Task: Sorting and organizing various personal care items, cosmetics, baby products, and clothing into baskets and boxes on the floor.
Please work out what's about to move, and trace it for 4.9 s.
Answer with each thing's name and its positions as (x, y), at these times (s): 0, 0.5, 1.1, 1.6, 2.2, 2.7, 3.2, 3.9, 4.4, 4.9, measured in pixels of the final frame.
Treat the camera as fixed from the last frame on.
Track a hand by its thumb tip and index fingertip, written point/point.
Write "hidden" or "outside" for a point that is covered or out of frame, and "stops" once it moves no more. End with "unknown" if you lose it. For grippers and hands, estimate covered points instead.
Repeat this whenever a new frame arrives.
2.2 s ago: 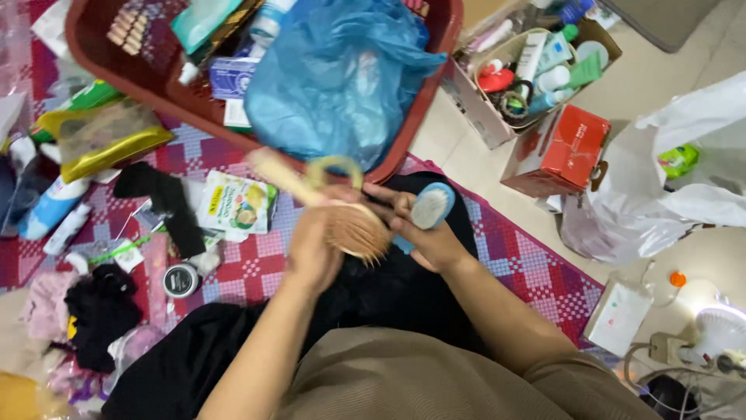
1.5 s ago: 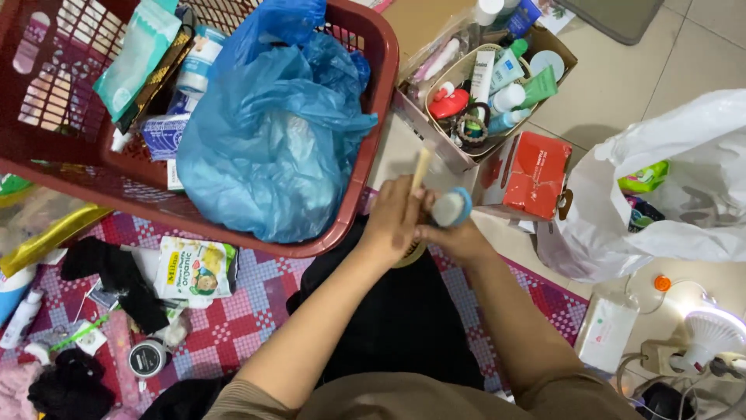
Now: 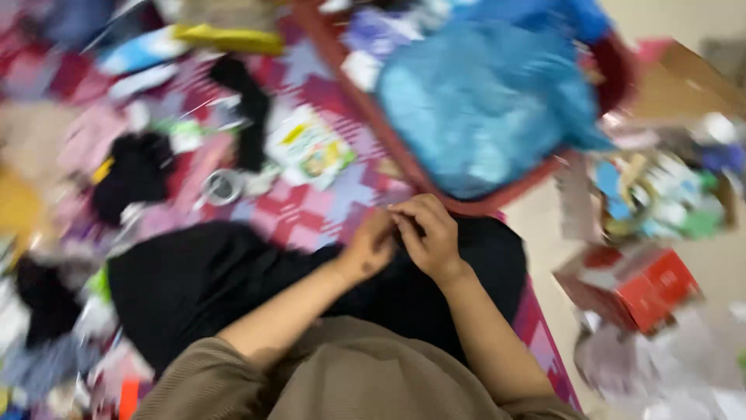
Milna baby snack pouch: (310, 148) (304, 157) (317, 164) (317, 164) (317, 164) (317, 164) (302, 169) (331, 184) (342, 185) (342, 185)
long black sock: (248, 105) (248, 105) (218, 124) outside (52, 278) stops
long pink box: (200, 175) (200, 175) (200, 175) (200, 175) (193, 190) (324, 45) (349, 45) hidden hidden hidden
small round black-lidded tin: (221, 187) (221, 187) (221, 187) (221, 187) (221, 187) (221, 187) (221, 187) (221, 213) (205, 197) (191, 196)
frosted Comfortwear zip bag: hidden hidden hidden (267, 138) (267, 138) (267, 138) (267, 138) (267, 138) (281, 149) (314, 202)
left hand: (392, 235)/(402, 215) (219, 204)/(203, 192) (209, 191)/(214, 189) (24, 246)/(32, 248) (194, 205)/(189, 191) (196, 193)/(186, 179) (194, 205)/(193, 191) (232, 232)/(224, 199) (225, 208)/(193, 178) (266, 261)/(222, 186)
right hand: (401, 215)/(395, 207) (295, 198)/(282, 162) (238, 168)/(242, 149) (235, 186)/(213, 179) (197, 178)/(181, 176) (330, 93)/(331, 79) (297, 154)/(298, 130) (326, 200)/(330, 173) (305, 152)/(304, 146) (347, 178)/(336, 168)

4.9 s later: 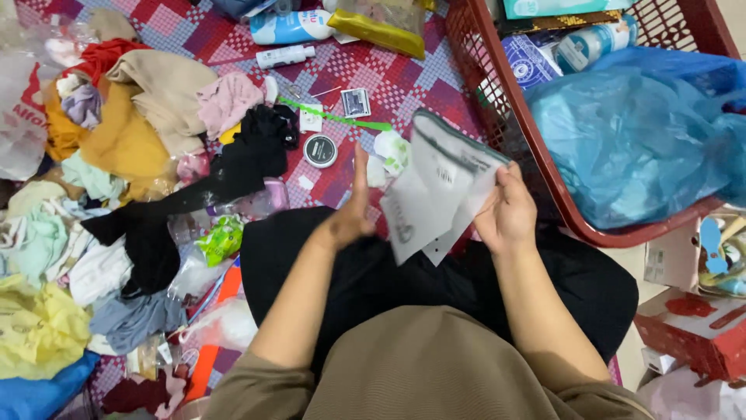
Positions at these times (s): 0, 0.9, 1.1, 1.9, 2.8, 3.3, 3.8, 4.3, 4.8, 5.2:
frosted Comfortwear zip bag: (441, 187) (448, 258) (437, 294) (415, 271) (418, 264) (473, 175) (469, 179) (487, 237) (409, 191) (316, 230)
left hand: (386, 231)/(358, 150) (359, 225)/(370, 228) (400, 272)/(410, 259) (384, 247)/(381, 243) (376, 258)/(372, 255) (466, 307)/(458, 283) (455, 287)/(458, 273) (459, 316)/(464, 304) (391, 239)/(387, 224) (293, 262)/(292, 254)
right hand: (500, 169)/(492, 157) (569, 228)/(593, 205) (489, 273)/(495, 249) (466, 273)/(463, 259) (488, 265)/(487, 256) (532, 226)/(524, 226) (470, 257)/(464, 246) (597, 212)/(614, 196) (530, 170)/(580, 143) (512, 164)/(524, 135)

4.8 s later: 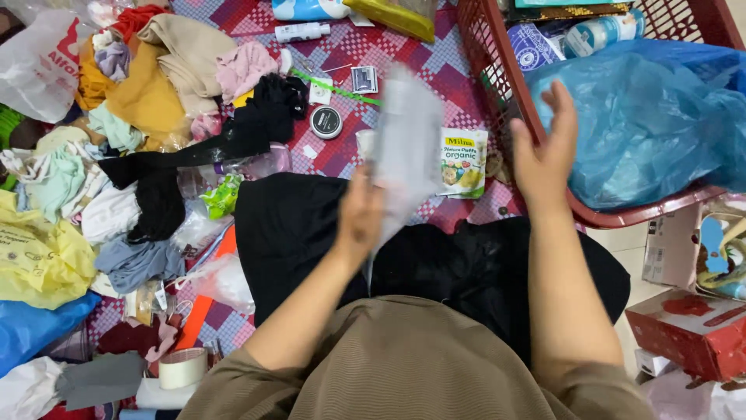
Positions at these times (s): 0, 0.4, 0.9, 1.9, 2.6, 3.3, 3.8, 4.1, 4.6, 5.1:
frosted Comfortwear zip bag: (404, 152) (316, 183) (308, 175) (364, 133) (373, 134) (378, 69) (344, 130) (325, 182) (432, 165) (390, 171)
red plastic laundry basket: (612, 93) (595, 95) (586, 117) (569, 113) stops
small blue packet marked S: hidden hidden hidden outside outside (355, 116) (352, 150) (333, 168) (409, 193) (382, 165)
left hand: (381, 184)/(379, 173) (289, 198)/(289, 192) (343, 200)/(337, 191) (335, 126)/(329, 89) (340, 127)/(352, 92) (406, 147)/(437, 97) (316, 257)/(345, 212) (296, 305)/(335, 281) (346, 240)/(376, 201) (313, 265)/(348, 184)
right hand: (515, 122)/(558, 89) (507, 137)/(519, 108) (574, 232)/(573, 208) (362, 12)/outside outside (404, 156)/(397, 132) (413, 148)/(427, 95) (378, 151)/(382, 111) (441, 173)/(438, 149) (490, 75)/(498, 54)

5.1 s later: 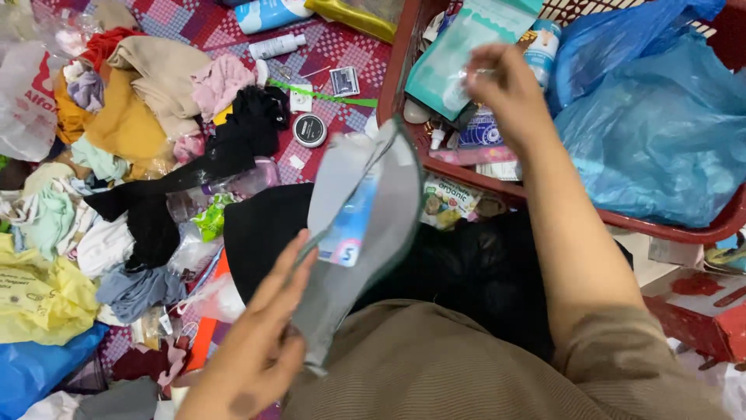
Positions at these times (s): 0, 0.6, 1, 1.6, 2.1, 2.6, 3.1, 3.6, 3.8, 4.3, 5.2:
frosted Comfortwear zip bag: (359, 228) (366, 233) (305, 255) (319, 262) (385, 241) (372, 260) (374, 296) (341, 273) (295, 291) (250, 278) (256, 264)
teal and white flat pack: (466, 56) (479, 54) (487, 238) (413, 287) (405, 223) (363, 273) (363, 309) (329, 282) (279, 292) (238, 294) (256, 250)
blue and white wrapped roll: (540, 55) (540, 55) (540, 55) (540, 55) (540, 55) (540, 55) (541, 61) (562, 63) (557, 67) (282, 314) (235, 295)
left hand: (290, 339)/(313, 254) (301, 319)/(311, 229) (332, 301)/(326, 216) (351, 326)/(363, 260) (400, 349)/(432, 285) (323, 345)/(334, 262) (298, 377)/(325, 289) (261, 341)/(290, 253) (240, 335)/(267, 262) (203, 370)/(206, 302) (247, 351)/(259, 308)
right hand: (468, 84)/(475, 58) (514, 85)/(511, 52) (554, 236)/(510, 222) (441, 262)/(419, 255) (433, 266)/(436, 225) (410, 229)/(398, 239) (510, 90)/(545, 66) (565, 65)/(602, 62) (597, 111)/(602, 82) (321, 338)/(308, 318) (277, 282)/(262, 267)

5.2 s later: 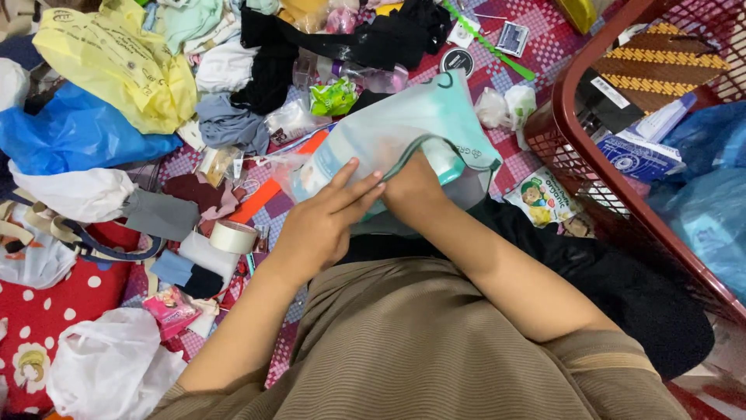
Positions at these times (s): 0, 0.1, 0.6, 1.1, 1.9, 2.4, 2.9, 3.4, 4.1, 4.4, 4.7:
frosted Comfortwear zip bag: (402, 146) (403, 145) (428, 154) (434, 160) (443, 157) (437, 161) (450, 152) (460, 147) (455, 178) (460, 172) (467, 171)
teal and white flat pack: (425, 131) (427, 127) (458, 141) (450, 170) (448, 172) (445, 179) (467, 167) (452, 176) (459, 179) (458, 158) (455, 154)
blue and white wrapped roll: (330, 169) (332, 169) (372, 167) (411, 148) hidden hidden hidden hidden hidden hidden hidden
stack of purple and white packets: (639, 156) (639, 156) (639, 156) (639, 156) (594, 178) (622, 155) (671, 190) (502, 249) (487, 252) (478, 255) (491, 251)
brown batik paper bag: (659, 66) (659, 66) (659, 66) (659, 66) (659, 66) (685, 80) (669, 96) stops
small black box with white label: (604, 102) (604, 102) (604, 102) (604, 102) (604, 102) (678, 83) (612, 122) stops
left hand: (341, 219)/(383, 186) (345, 220)/(382, 192) (378, 221)/(416, 205) (377, 194)/(417, 181) (383, 171)/(418, 161) (378, 176)/(410, 166) (412, 160)/(434, 118) (437, 148)/(443, 133) (429, 217)/(436, 195) (456, 196)/(461, 182) (484, 227)/(488, 214)
right hand: (374, 180)/(370, 159) (382, 183)/(378, 152) (427, 210)/(424, 171) (544, 202)/(529, 185) (603, 181)/(622, 141) (621, 152)/(679, 152) (669, 174)/outside (516, 233)/(491, 191) (510, 219)/(504, 184) (496, 220)/(493, 191) (532, 220)/(533, 192)

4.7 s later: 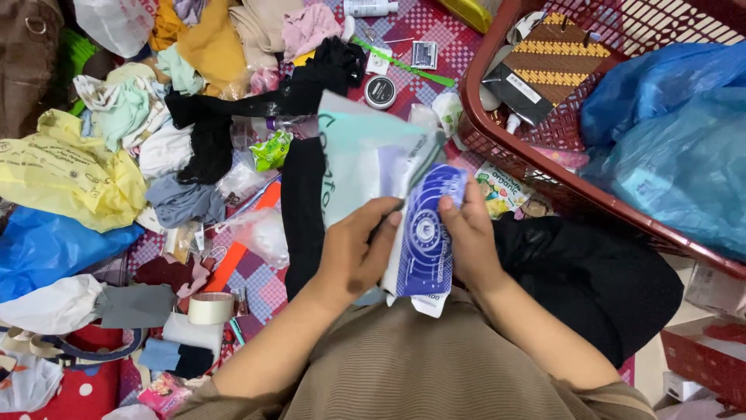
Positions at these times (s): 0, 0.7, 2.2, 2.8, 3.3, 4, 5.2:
frosted Comfortwear zip bag: (367, 169) (362, 190) (384, 171) (388, 164) (468, 209) (492, 247) (479, 218)
teal and white flat pack: (352, 157) (363, 156) (399, 180) (404, 175) (484, 209) (504, 245) (489, 219)
blue and white wrapped roll: hidden hidden (364, 204) (369, 196) (398, 221) (438, 255) (435, 221)
stack of purple and white packets: (425, 233) (452, 244) (619, 89) (576, 79) stops
brown batik paper bag: (556, 58) (556, 58) (606, 34) (574, 28) (574, 28) (574, 28) hidden
small black box with white label: (518, 94) (518, 94) (567, 69) hidden hidden hidden hidden
left hand: (396, 213)/(399, 201) (358, 190)/(362, 183) (348, 169)/(350, 163) (357, 167)/(361, 161) (476, 208)/(481, 196) (410, 274)/(424, 222) (420, 261)/(425, 255)
right hand: (448, 195)/(447, 170) (459, 240)/(465, 178) (621, 87)/(619, 77) (621, 65)/(666, 43) (534, 215)/(532, 190) (564, 235)/(595, 211) (557, 199)/(580, 184)

